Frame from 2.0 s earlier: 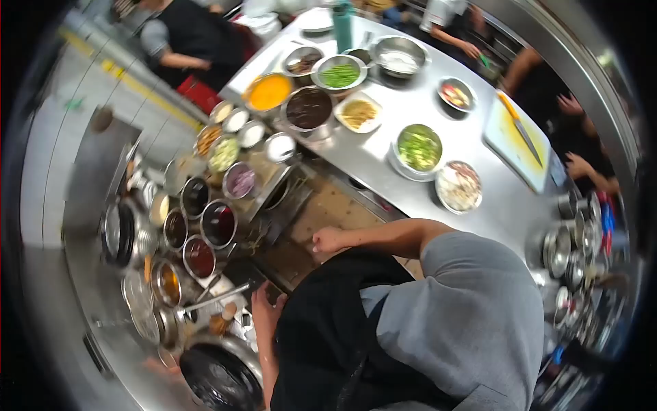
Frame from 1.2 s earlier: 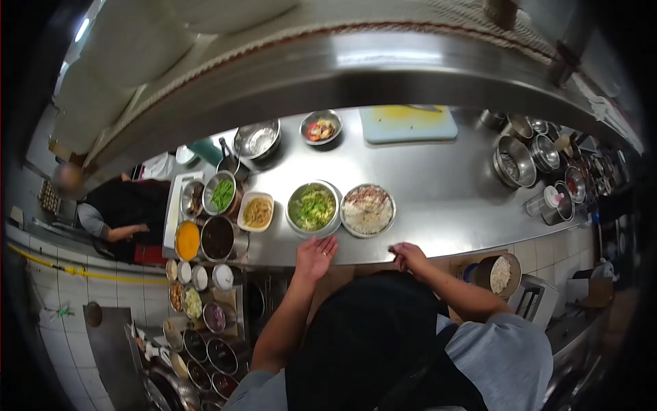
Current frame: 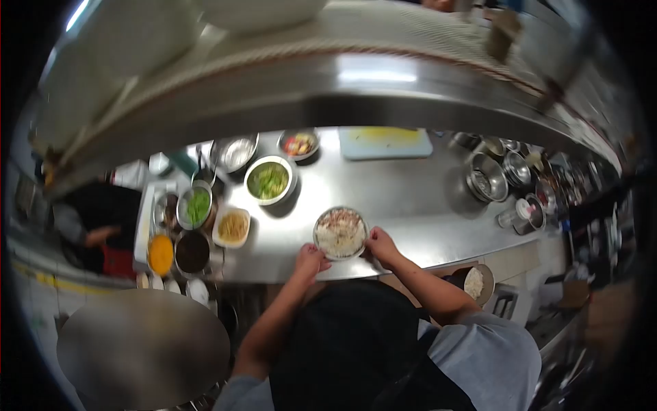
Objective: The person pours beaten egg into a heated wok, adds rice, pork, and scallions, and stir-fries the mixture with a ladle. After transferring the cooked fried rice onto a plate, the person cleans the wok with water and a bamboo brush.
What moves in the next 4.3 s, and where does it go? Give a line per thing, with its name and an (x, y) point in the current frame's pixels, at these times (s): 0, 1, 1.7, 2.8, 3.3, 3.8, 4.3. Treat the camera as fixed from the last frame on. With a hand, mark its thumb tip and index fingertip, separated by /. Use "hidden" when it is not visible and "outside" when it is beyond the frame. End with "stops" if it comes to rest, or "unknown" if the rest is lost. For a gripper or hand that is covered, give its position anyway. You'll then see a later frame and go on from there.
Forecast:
small steel rice bowl: (340, 233) (281, 389) outside outside outside outside outside
long-handled steel ladle: outside outside outside outside outside (206, 406) outside
left hand: (325, 250)/(321, 249) (304, 387)/(306, 391) outside outside outside outside outside
right hand: (363, 242)/(368, 240) (252, 346)/(244, 351) outside outside outside outside outside

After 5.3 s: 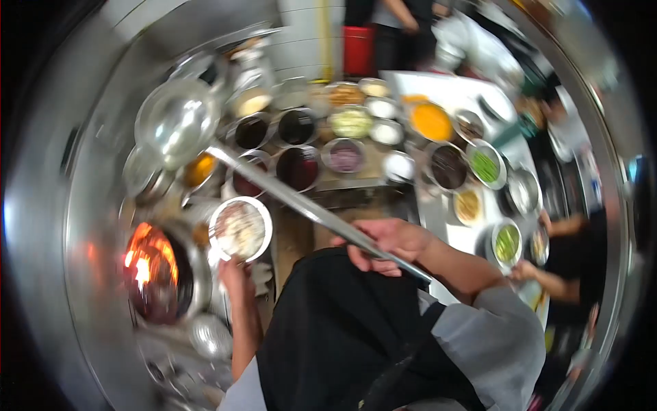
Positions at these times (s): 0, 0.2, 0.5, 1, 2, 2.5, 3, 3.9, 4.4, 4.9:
small steel rice bowl: (240, 229) (264, 178) (347, 154) (398, 160) (422, 161) (430, 119) (288, 175) (194, 366) (253, 370) (237, 323)
long-handled steel ladle: (282, 193) (400, 168) (473, 178) (472, 161) (487, 148) (499, 141) (342, 156) (158, 268) (161, 274) (163, 261)
left hand: (237, 253)/(235, 247) (257, 206)/(255, 201) (329, 174)/(328, 169) (377, 170)/(377, 167) (398, 166)/(397, 166) (417, 129)/(415, 128) (289, 195)/(288, 198) (214, 376)/(212, 377) (276, 372)/(274, 373) (255, 327)/(252, 328)
right hand: (377, 241)/(335, 225) (436, 235)/(408, 210) (473, 230)/(470, 203) (478, 212)/(483, 188) (518, 185)/(500, 173) (546, 185)/(517, 171) (440, 166)/(397, 175) (166, 262)/(167, 263) (171, 268)/(169, 268) (168, 255)/(166, 253)

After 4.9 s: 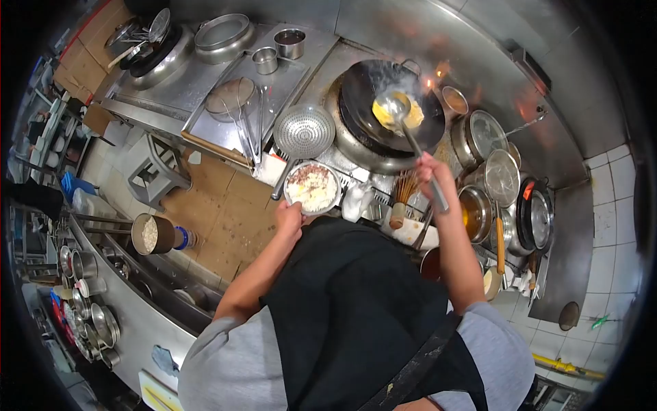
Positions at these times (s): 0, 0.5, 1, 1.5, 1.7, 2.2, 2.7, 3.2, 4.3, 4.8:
long-handled steel ladle: (414, 146) (415, 147) (415, 144) (416, 141) (424, 144) (420, 144) (422, 149) (437, 129) (415, 156) (411, 151)
left hand: (300, 203)/(299, 199) (300, 196)/(299, 191) (297, 201)/(297, 201) (295, 218)/(297, 223) (292, 209)/(295, 217) (305, 222)/(303, 220) (298, 233)/(293, 229) (312, 232)/(309, 227) (305, 206)/(304, 207) (303, 192)/(302, 189)
right hand: (419, 159)/(418, 150) (424, 165)/(419, 152) (421, 164)/(421, 153) (424, 163)/(422, 153) (413, 166)/(423, 152) (413, 161)/(418, 150) (420, 159)/(423, 149) (427, 155)/(439, 141) (420, 200)/(422, 176) (397, 201)/(411, 183)

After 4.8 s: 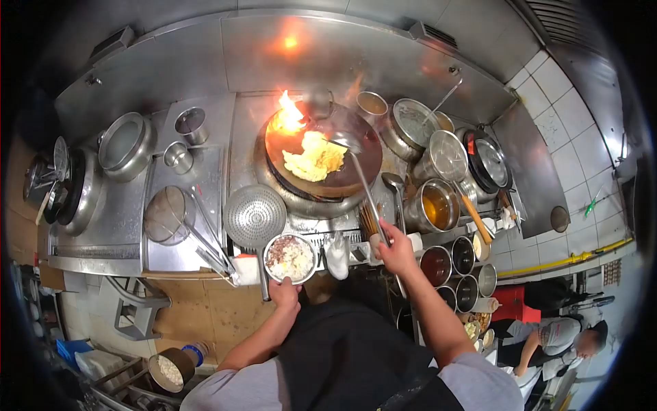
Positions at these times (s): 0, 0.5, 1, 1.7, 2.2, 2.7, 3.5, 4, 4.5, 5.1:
small steel rice bowl: (289, 259) (296, 126) (323, 121) (235, 327) outside outside hidden hidden hidden hidden
long-handled steel ladle: (366, 193) (418, 209) (438, 189) (403, 141) (357, 108) (373, 72) (374, 124) (380, 95) (383, 103) (390, 123)
black wok: (323, 149) (323, 149) (323, 149) (323, 149) (323, 149) (323, 149) (325, 152) (327, 176) (325, 175) (318, 157)
left hand: (287, 276)/(285, 273) (278, 147)/(274, 147) (303, 132)/(301, 127) (230, 351)/(229, 350) outside (236, 367)/(228, 364) (347, 205)/(341, 209) (345, 247)/(338, 249) (337, 250)/(329, 254) (335, 218)/(330, 220)
right hand: (378, 244)/(380, 222) (410, 280)/(423, 255) (434, 267)/(444, 240) (423, 144)/(406, 131) (358, 55)/(365, 70) outside/(398, 0) (379, 68)/(384, 83) (387, 40)/(393, 56) (391, 48)/(398, 65) (397, 64)/(405, 81)

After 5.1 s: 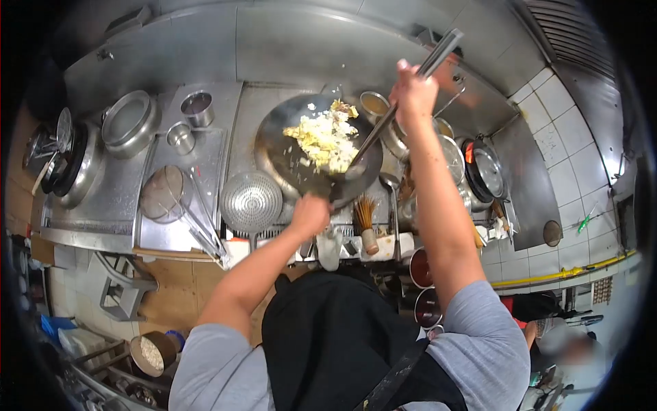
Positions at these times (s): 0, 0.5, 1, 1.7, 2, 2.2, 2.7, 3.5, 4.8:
long-handled steel ladle: (390, 116) (359, 117) (359, 101) (383, 117) (376, 124) (386, 134) (379, 129) (393, 114) (380, 129)
black wok: (318, 149) (320, 137) (321, 139) (323, 137) (324, 140) (331, 169) (330, 162) (325, 175) (329, 167)
left hand: (329, 208)/(324, 210) (331, 190)/(322, 194) (329, 191)/(321, 196) (331, 189)/(323, 192) (337, 192)/(329, 196) (358, 205)/(349, 212) (353, 214)/(345, 219) (344, 242)/(334, 246) (351, 201)/(340, 207)
right hand: (402, 61)/(408, 78) (364, 86)/(366, 102) (355, 69)/(360, 84) (389, 78)/(394, 92) (385, 83)/(387, 96) (395, 64)/(398, 76) (389, 71)/(391, 88) (416, 51)/(422, 67) (393, 69)/(400, 82)

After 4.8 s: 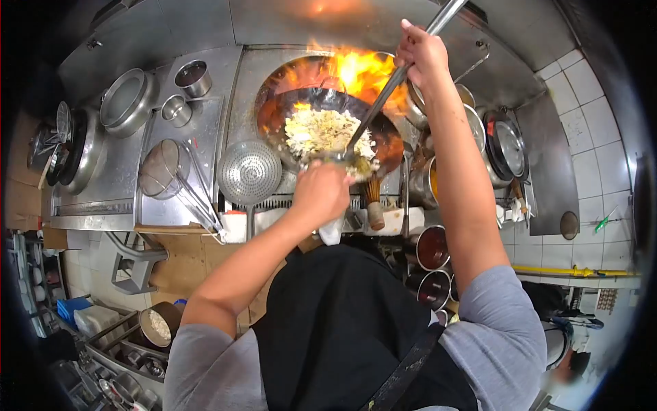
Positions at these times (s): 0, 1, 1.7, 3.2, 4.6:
long-handled steel ladle: (385, 95) (378, 100) (403, 53) (369, 81) (385, 78)
black wok: (330, 136) (334, 131) (329, 100) (328, 104) (333, 123)
left hand: (349, 178)/(338, 183) (346, 185)/(336, 191) (338, 162)/(328, 166) (336, 162)/(328, 163) (342, 201)/(332, 204)
right hand: (400, 24)/(409, 40) (408, 12)/(411, 31) (409, 17)/(414, 36) (358, 43)/(373, 60) (398, 32)/(404, 48)

